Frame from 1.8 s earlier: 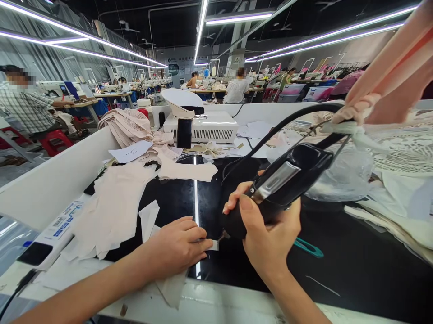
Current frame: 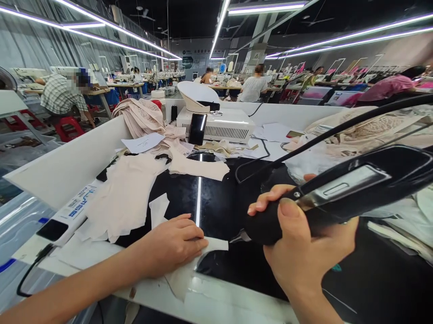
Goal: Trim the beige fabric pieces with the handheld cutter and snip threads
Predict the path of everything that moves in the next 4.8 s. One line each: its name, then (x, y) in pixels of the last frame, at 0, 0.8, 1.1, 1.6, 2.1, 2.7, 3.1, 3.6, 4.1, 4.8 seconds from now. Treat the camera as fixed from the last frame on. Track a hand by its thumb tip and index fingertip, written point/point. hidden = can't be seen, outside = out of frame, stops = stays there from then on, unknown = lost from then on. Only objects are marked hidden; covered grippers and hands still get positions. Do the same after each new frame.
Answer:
black handheld electric cutter: (335, 196) (325, 199) (326, 200) (326, 197) (295, 187) (314, 190) (322, 193) (329, 198) (310, 201) (334, 228)
beige fabric piece: (173, 245) (172, 241) (172, 240) (172, 240) (172, 239) (172, 239) (172, 239) (172, 239) (172, 239) (177, 231)
left hand: (202, 247)/(205, 246) (211, 250)/(219, 248) (207, 249)/(212, 249) (203, 248)/(211, 251) (206, 249)/(214, 251) (206, 249)/(212, 251) (204, 249)/(211, 251) (205, 248)/(211, 252) (199, 248)/(208, 252) (179, 243)/(193, 246)
right hand: (269, 189)/(302, 183) (263, 196)/(293, 186) (264, 197)/(293, 187) (265, 196)/(294, 183) (245, 187)/(269, 178) (256, 189)/(284, 179) (260, 191)/(286, 182) (262, 195)/(288, 183) (258, 197)/(284, 186) (255, 216)/(302, 206)

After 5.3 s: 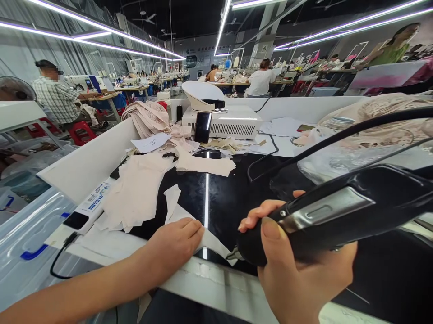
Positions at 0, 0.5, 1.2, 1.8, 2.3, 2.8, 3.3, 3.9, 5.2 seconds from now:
black handheld electric cutter: (332, 216) (328, 218) (325, 218) (290, 190) (295, 188) (282, 177) (275, 180) (276, 179) (264, 182)
left hand: (188, 235)/(199, 234) (194, 240)/(205, 236) (214, 290)/(217, 248) (214, 288)/(217, 248) (214, 289)/(219, 253) (214, 290)/(220, 253) (211, 279)/(217, 249) (209, 285)/(211, 254) (201, 268)/(208, 245)
right hand: (253, 209)/(295, 215) (250, 209)/(293, 214) (249, 212)/(293, 208) (238, 189)/(273, 178) (241, 188)/(274, 177) (233, 181)/(261, 173) (229, 182)/(257, 173) (228, 183)/(258, 172) (224, 182)/(248, 178)

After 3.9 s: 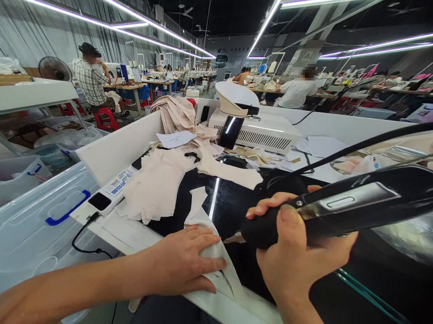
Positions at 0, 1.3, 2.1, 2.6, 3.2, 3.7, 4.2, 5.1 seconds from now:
black handheld electric cutter: (342, 207) (319, 207) (339, 225) (347, 235) (392, 233) (352, 237) (347, 236) (355, 235)
beige fabric piece: (206, 228) (205, 228) (212, 239) (212, 245) (215, 245) (206, 249) (204, 234) (202, 230)
left hand: (220, 297)/(224, 265) (214, 277)/(224, 255) (202, 236)/(205, 244) (209, 236)/(224, 243) (216, 238)/(223, 235) (207, 233)/(217, 237) (222, 263)/(237, 279) (225, 259)/(236, 263)
right hand: (269, 198)/(311, 193) (265, 196)/(294, 197) (286, 213)/(309, 220) (292, 222)/(319, 222) (309, 217)/(338, 212) (287, 221)/(324, 224) (287, 222)/(313, 231) (290, 221)/(322, 226)

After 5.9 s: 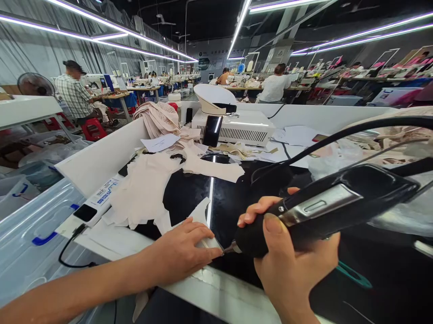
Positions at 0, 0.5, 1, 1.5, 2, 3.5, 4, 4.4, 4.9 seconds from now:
black handheld electric cutter: (318, 209) (316, 196) (308, 190) (318, 203) (321, 207) (300, 191) (297, 193) (286, 196) (279, 188)
beige fabric piece: (196, 227) (197, 227) (197, 226) (198, 234) (200, 239) (206, 257) (195, 257) stops
left hand: (206, 256)/(220, 253) (210, 256)/(222, 254) (211, 258)/(223, 255) (217, 274)/(225, 259) (215, 259)/(216, 255) (213, 260)/(210, 246) (202, 234)/(207, 232) (198, 246)/(205, 237) (198, 249)/(206, 237)
right hand: (260, 203)/(290, 193) (252, 193)/(277, 186) (248, 187)/(273, 182) (248, 194)/(275, 187) (251, 201)/(281, 192) (239, 187)/(264, 180) (239, 189)/(264, 183) (238, 191)/(258, 191) (235, 183)/(253, 188)

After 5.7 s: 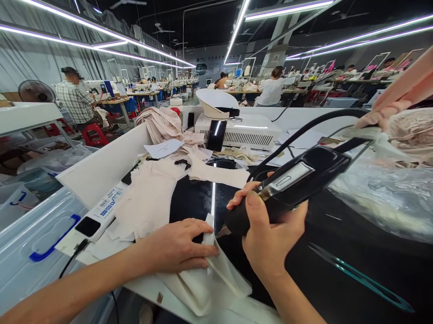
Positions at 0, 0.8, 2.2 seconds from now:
black handheld electric cutter: (288, 187) (265, 183) (352, 188)
left hand: (211, 266)/(217, 251) (205, 261)/(219, 252) (228, 256)/(219, 249)
right hand: (242, 186)/(263, 192) (235, 185)/(254, 186) (340, 291)/(327, 259)

